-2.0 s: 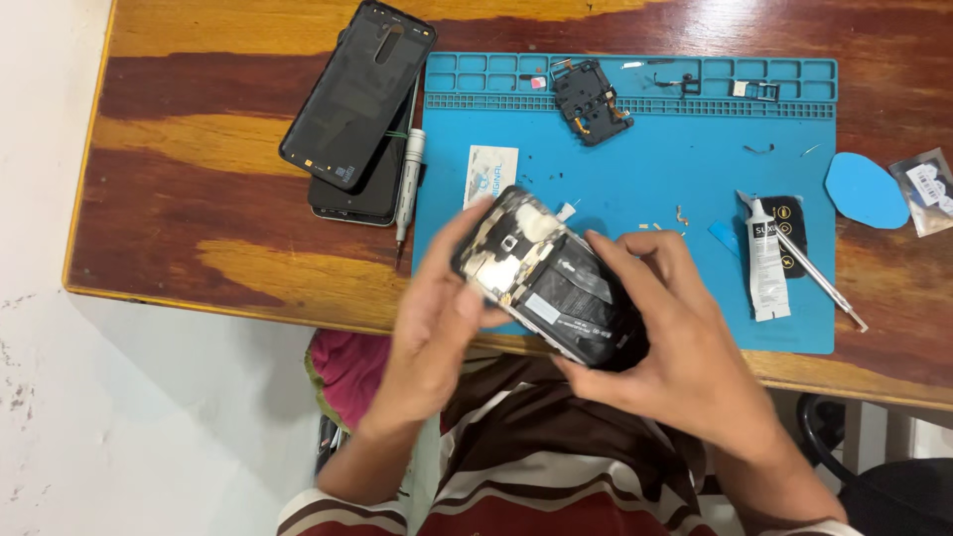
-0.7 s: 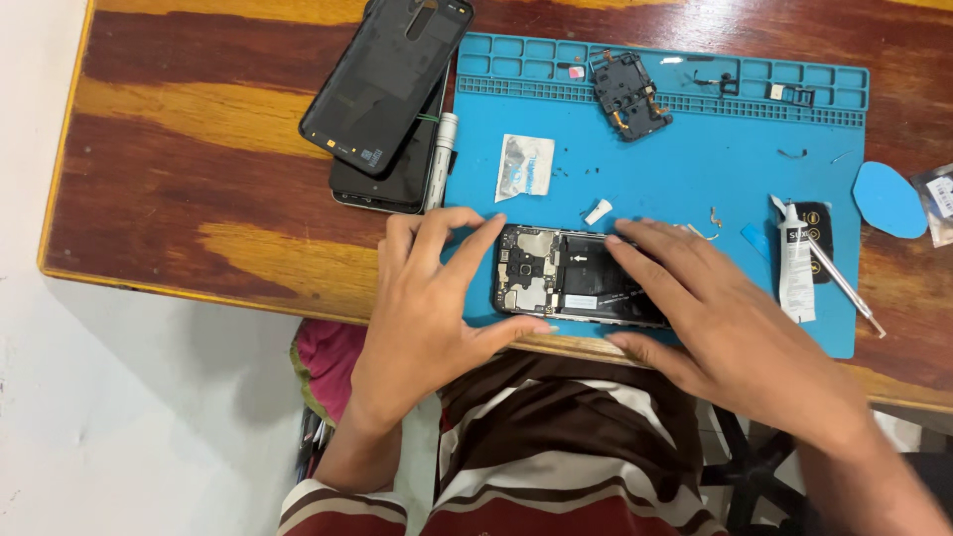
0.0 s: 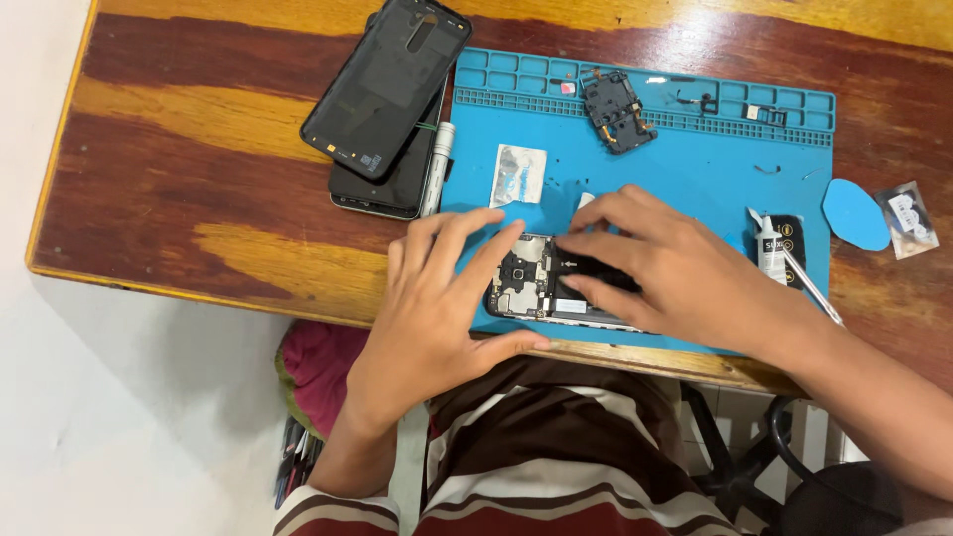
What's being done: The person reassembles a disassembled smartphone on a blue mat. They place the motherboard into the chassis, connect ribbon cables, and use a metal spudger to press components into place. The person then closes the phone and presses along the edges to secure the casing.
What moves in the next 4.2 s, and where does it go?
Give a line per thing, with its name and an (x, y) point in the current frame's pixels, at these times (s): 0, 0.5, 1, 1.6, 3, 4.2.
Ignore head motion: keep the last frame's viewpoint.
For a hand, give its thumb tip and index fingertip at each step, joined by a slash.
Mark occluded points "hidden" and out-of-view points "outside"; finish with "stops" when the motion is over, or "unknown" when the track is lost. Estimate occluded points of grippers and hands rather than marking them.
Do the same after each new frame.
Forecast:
open smartphone chassis: (573, 283) (571, 279) (586, 290) (576, 294) (576, 274) (627, 270)
phone motherboard: (521, 275) (527, 278) (529, 277) (518, 278) (538, 279) (612, 202)
left hand: (548, 350)/(514, 228) (563, 343)/(537, 231) (569, 344)/(556, 313) (544, 333)/(500, 236) (589, 318)/(523, 234) (692, 351)/(606, 181)
right hand: (572, 294)/(561, 245) (586, 330)/(599, 286) (574, 278)/(538, 243) (562, 237)/(537, 218) (583, 303)/(616, 277) (648, 226)/(611, 168)

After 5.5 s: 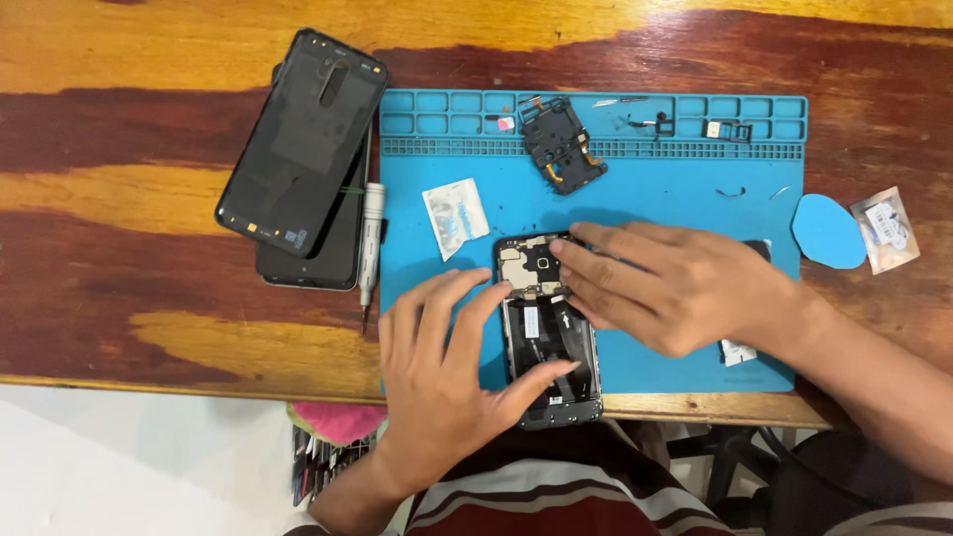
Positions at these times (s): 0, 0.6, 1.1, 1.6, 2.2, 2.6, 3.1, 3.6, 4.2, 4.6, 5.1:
phone motherboard: (535, 266) (539, 265) (559, 239) (573, 227) (580, 233) (585, 231) (564, 248) (543, 269) (555, 261) (580, 241) (576, 246)
left hand: (568, 365)/(500, 288) (565, 366)/(483, 274) (549, 345)/(473, 282) (547, 348)/(493, 291) (582, 353)/(542, 279) (579, 351)/(555, 292) (574, 344)/(539, 282) (508, 305)/(503, 274) (541, 340)/(492, 275) (578, 393)/(545, 336) (564, 416)/(505, 382)
right hand: (581, 302)/(572, 270) (582, 284)/(584, 264) (592, 268)/(598, 241) (613, 250)/(620, 227) (641, 244)/(632, 241) (649, 230)/(630, 237) (618, 258)/(605, 247) (588, 306)/(590, 286) (580, 308)/(568, 237) (615, 294)/(607, 222) (612, 298)/(602, 231)

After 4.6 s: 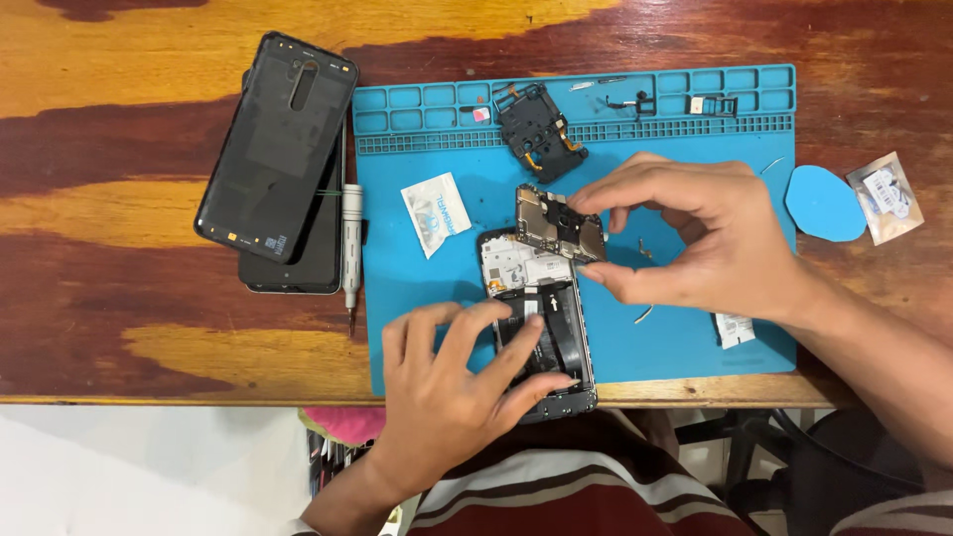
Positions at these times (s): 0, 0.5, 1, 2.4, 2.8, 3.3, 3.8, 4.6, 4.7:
phone motherboard: (560, 226) (555, 232) (551, 235) (497, 256) (502, 264) (522, 263) (536, 249) (539, 259) (538, 257)
left hand: (568, 382)/(531, 326) (555, 406)/(494, 374) (475, 322)/(453, 296) (463, 282)/(449, 238) (465, 285)/(450, 228) (488, 279)/(476, 230) (596, 432)/(561, 331) (575, 416)/(542, 341) (576, 417)/(543, 341)
right hand: (599, 279)/(586, 206) (596, 283)/(579, 215) (584, 285)/(575, 224) (583, 388)/(589, 323) (580, 342)/(582, 302) (553, 305)/(541, 230) (571, 289)/(558, 230) (576, 292)/(569, 245) (575, 289)/(570, 242)

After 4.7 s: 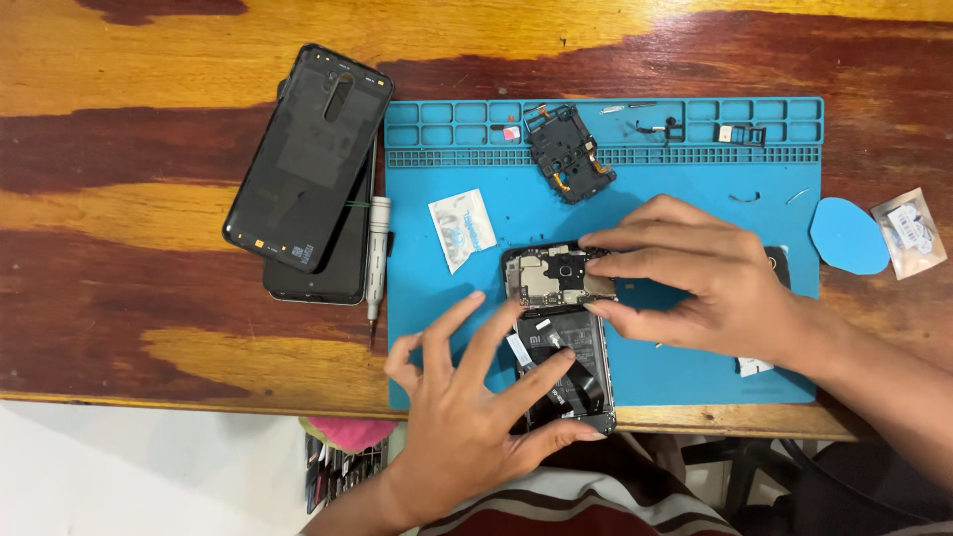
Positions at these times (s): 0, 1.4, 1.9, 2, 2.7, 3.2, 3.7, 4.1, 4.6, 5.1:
phone motherboard: (563, 277) (542, 279) (542, 279) (541, 279) (540, 281) stops
right hand: (599, 310)/(596, 263) (577, 315)/(574, 271) (581, 310)/(578, 274) (588, 314)/(572, 277) (603, 320)/(571, 279) (581, 310)/(576, 263) (580, 309)/(576, 264) (584, 311)/(563, 262) (573, 306)/(557, 257) (588, 293)/(557, 264)

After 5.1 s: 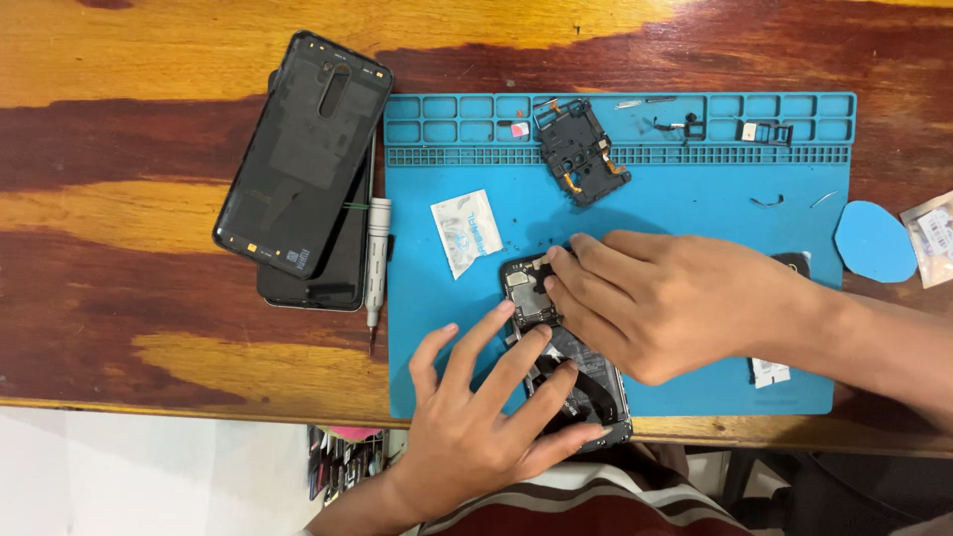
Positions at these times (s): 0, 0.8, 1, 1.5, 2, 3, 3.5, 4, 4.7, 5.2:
left hand: (598, 432)/(562, 377) (598, 429)/(570, 369) (595, 424)/(571, 368) (591, 420)/(569, 367) (588, 423)/(565, 365) (588, 413)/(566, 364) (587, 413)/(565, 366) (584, 411)/(571, 363) (578, 406)/(578, 362) (579, 400)/(583, 344)
right hand: (597, 300)/(565, 270) (594, 314)/(558, 285) (600, 306)/(553, 279) (608, 313)/(574, 284) (599, 313)/(574, 287) (630, 334)/(602, 287) (628, 332)/(611, 300) (637, 336)/(610, 310) (635, 347)/(611, 308) (622, 330)/(608, 302)

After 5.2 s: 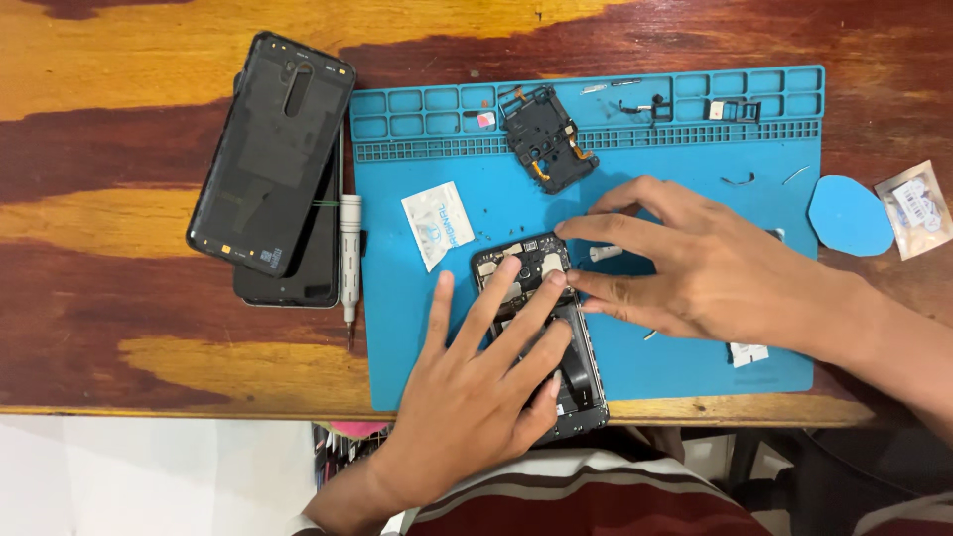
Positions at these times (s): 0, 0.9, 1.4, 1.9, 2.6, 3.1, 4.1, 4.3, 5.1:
open smartphone chassis: (542, 337) (542, 337) (542, 337) (542, 337) (542, 337) (542, 341) (588, 341) (585, 345) (589, 351)
phone motherboard: (523, 274) (524, 277) (526, 277) (522, 276) (521, 276) (520, 278) (523, 346) (523, 352) (525, 357)
left hand: (554, 383)/(556, 328) (517, 367)/(459, 291) (524, 377)/(477, 306) (516, 371)/(539, 289) (515, 374)/(553, 287) (521, 377)/(549, 291) (527, 416)/(496, 303) (535, 418)/(508, 316) (538, 412)/(518, 324)
right hand: (592, 312)/(578, 285) (581, 307)/(551, 228) (570, 303)/(557, 242) (562, 303)/(556, 244) (560, 305)/(554, 248) (581, 411)/(599, 270) (677, 401)/(616, 314) (650, 421)/(611, 312) (560, 394)/(547, 314)

